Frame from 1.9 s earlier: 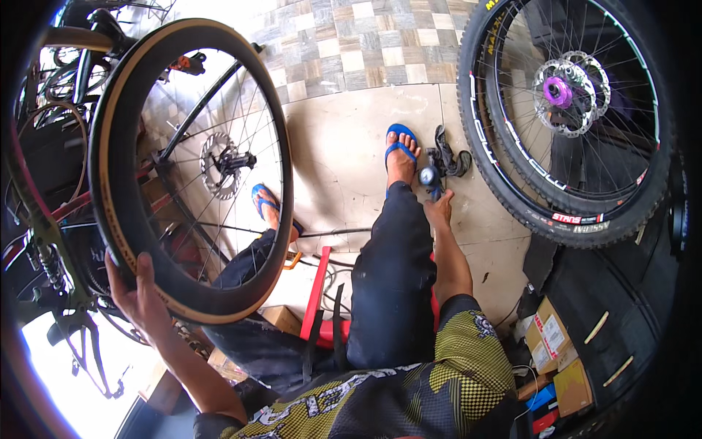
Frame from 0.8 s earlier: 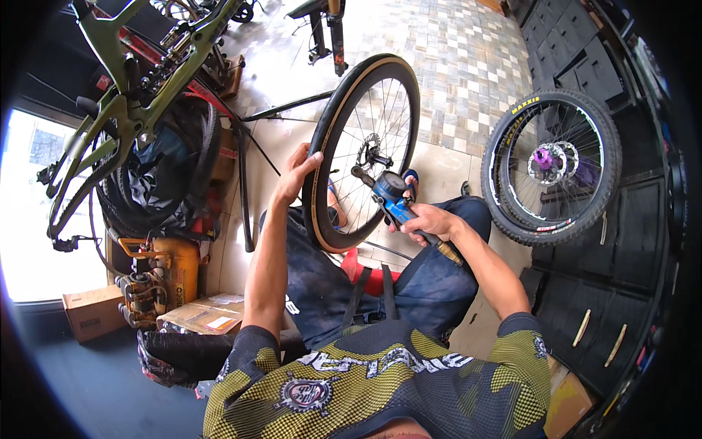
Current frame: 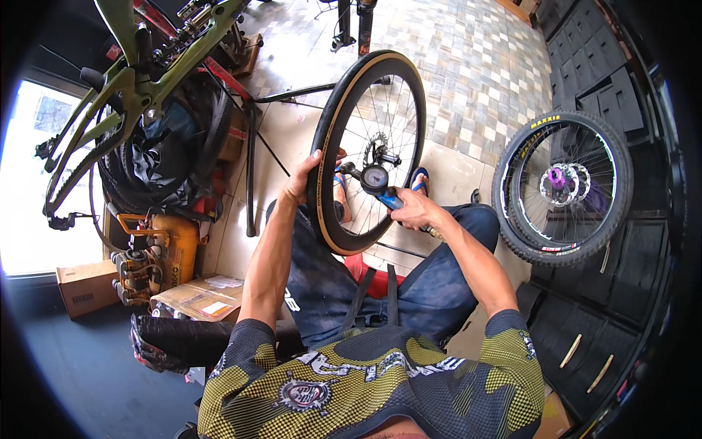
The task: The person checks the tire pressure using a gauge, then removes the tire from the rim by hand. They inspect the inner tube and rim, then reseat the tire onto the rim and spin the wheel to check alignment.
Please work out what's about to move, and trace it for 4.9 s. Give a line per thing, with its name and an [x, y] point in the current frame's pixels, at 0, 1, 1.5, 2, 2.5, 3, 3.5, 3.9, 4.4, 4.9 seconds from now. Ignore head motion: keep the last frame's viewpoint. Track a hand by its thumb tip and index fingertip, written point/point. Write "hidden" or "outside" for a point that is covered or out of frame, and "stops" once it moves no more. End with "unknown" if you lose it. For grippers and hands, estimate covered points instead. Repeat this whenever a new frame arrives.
blue tire inflator with pressure gauge: [377, 183] [369, 199] [366, 199] [365, 199] [368, 196] [371, 194] stops
right hand: [395, 214]/[387, 203] [379, 225]/[384, 215] [377, 225]/[381, 222] [379, 223]/[379, 215] [377, 220]/[382, 218] [379, 219]/[384, 215] [379, 219]/[385, 215] [372, 215]/[386, 217] stops

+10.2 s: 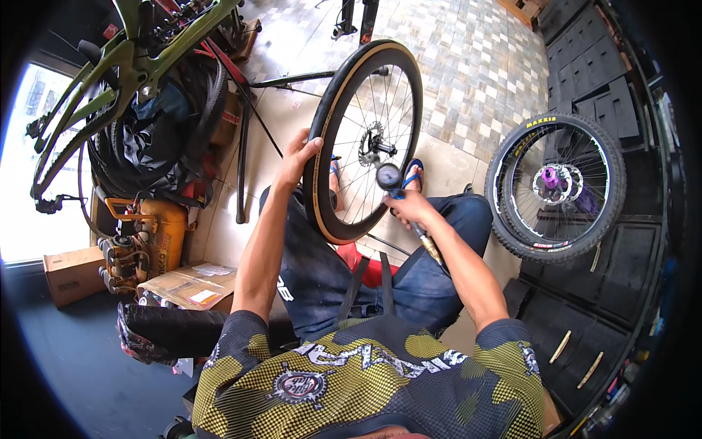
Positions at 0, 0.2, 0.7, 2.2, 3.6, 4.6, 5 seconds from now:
black road wheel with tan-wall tire: [363, 142] [358, 134] [398, 114] [443, 124] [441, 124] [434, 143] [430, 138]
blue tire inflator with pressure gauge: [391, 181] [476, 169] hidden hidden hidden hidden hidden
left hand: [320, 140]/[323, 136] [306, 126]/[297, 127] [354, 96]/[339, 94] [418, 205]/[413, 163] [437, 172]/[433, 125] [408, 238]/[407, 194] [395, 238]/[392, 198]
right hand: [382, 198]/[394, 211] [458, 184]/[460, 185] [456, 221]/[464, 220] [420, 156]/[445, 131] [429, 165]/[444, 139] [455, 129]/[459, 118] [425, 152]/[431, 133]

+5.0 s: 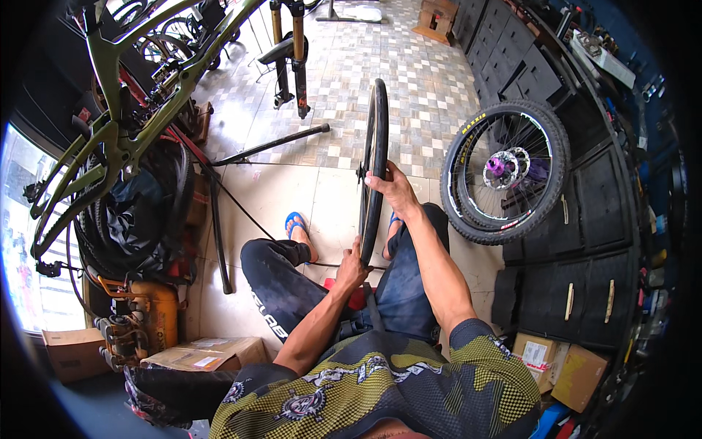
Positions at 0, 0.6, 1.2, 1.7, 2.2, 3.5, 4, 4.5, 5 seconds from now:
left hand: [371, 269]/[358, 235] [381, 257]/[361, 221] [376, 257]/[359, 223] [377, 260]/[360, 224] [376, 260]/[359, 222] [375, 259]/[359, 224] [375, 259]/[357, 225] [376, 259]/[359, 224] [397, 240]/[377, 196]
right hand: [367, 180]/[370, 165] [363, 212]/[371, 180] [366, 233]/[371, 189] [369, 235]/[374, 192] [369, 236]/[375, 192] [369, 237]/[374, 195] [368, 237]/[373, 194] [392, 198]/[387, 189] [385, 169]/[386, 172]

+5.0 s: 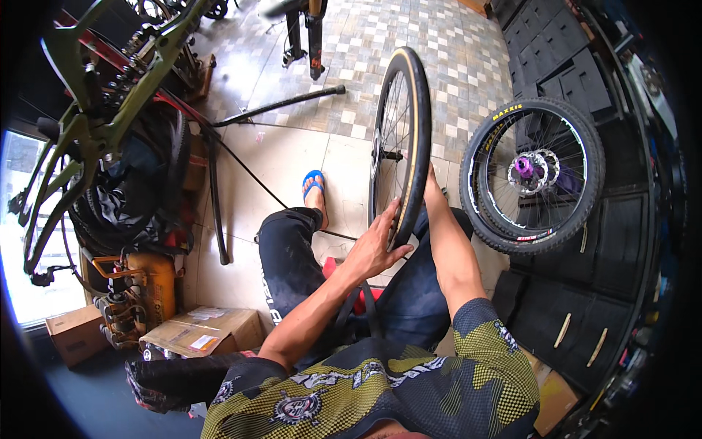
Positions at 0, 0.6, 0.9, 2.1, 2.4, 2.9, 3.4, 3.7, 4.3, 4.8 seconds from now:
black road wheel with tan-wall tire: [400, 150] [434, 159] [439, 162] [439, 163] [437, 162] [430, 159] [435, 136] [437, 140] [395, 152] [365, 155]
left hand: [411, 251]/[395, 197] [387, 162]/[386, 149] [387, 170]/[385, 152] [382, 164]/[382, 151] [378, 159]/[381, 154] [376, 159]/[378, 159] [370, 132]/[372, 135] [373, 134]/[375, 138] [355, 147]/[357, 154] [351, 149]/[353, 156]
right hand: [406, 150]/[405, 152] [413, 167]/[415, 153] [412, 157]/[411, 154] [408, 154]/[407, 154] [407, 153]/[409, 153] [402, 158]/[411, 152] [406, 143]/[408, 131] [412, 136]/[412, 134] [398, 146]/[395, 150] [387, 153]/[393, 150]

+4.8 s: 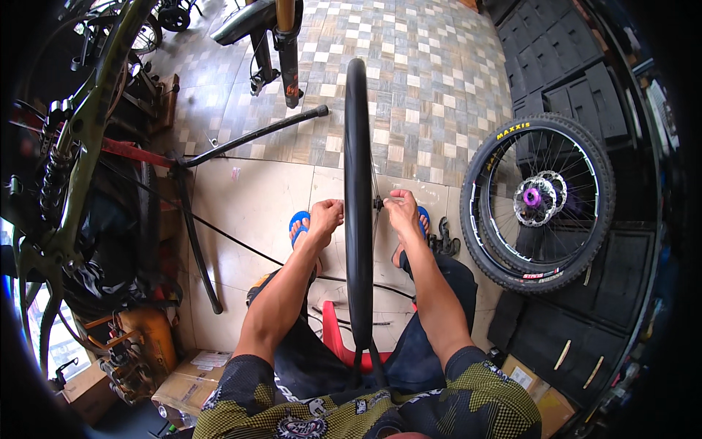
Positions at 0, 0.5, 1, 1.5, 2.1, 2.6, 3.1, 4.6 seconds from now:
black road wheel with tan-wall tire: [359, 204] [367, 205] [374, 204] stops

